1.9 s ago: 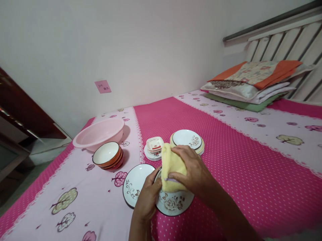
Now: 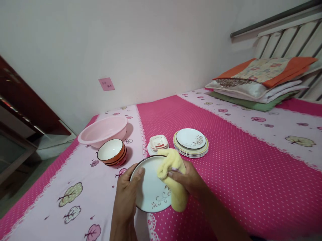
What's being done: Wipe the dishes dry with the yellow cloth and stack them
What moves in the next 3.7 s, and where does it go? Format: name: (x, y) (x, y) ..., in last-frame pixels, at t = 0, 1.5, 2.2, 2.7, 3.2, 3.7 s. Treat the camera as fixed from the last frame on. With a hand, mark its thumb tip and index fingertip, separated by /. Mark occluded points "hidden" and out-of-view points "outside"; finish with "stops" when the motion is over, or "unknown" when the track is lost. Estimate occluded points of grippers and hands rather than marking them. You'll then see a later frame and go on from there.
yellow cloth: (173, 175) (173, 174) (166, 176) (160, 178) (144, 194) (148, 185)
white floral plate with dark rim: (153, 183) (157, 159) (149, 167) (146, 165) (142, 170) (145, 172)
left hand: (146, 167)/(144, 160) (142, 161)/(141, 156) (133, 164)/(133, 158) (129, 162)/(143, 150) (133, 167)/(154, 160) (131, 163)/(150, 157)
right hand: (167, 171)/(165, 163) (167, 164)/(167, 161) (163, 167)/(162, 162) (165, 182)/(160, 168) (156, 195)/(140, 187) (157, 187)/(143, 171)

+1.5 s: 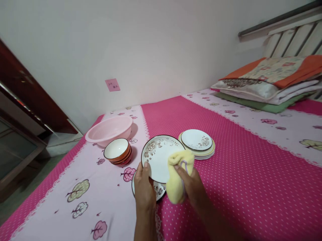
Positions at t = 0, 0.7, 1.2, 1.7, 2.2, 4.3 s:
yellow cloth: (179, 174) (173, 176) (167, 178) (151, 193) (154, 184) (172, 161)
white floral plate with dark rim: (163, 159) (155, 167) (153, 165) (149, 168) (151, 171) (172, 182)
left hand: (148, 160)/(147, 155) (139, 163)/(139, 157) (136, 161)/(149, 149) (140, 166)/(160, 160) (138, 162)/(157, 157) (161, 168)/(168, 156)
right hand: (173, 164)/(172, 161) (169, 167)/(167, 162) (171, 181)/(168, 167) (162, 194)/(147, 185) (163, 187)/(150, 170) (182, 169)/(174, 151)

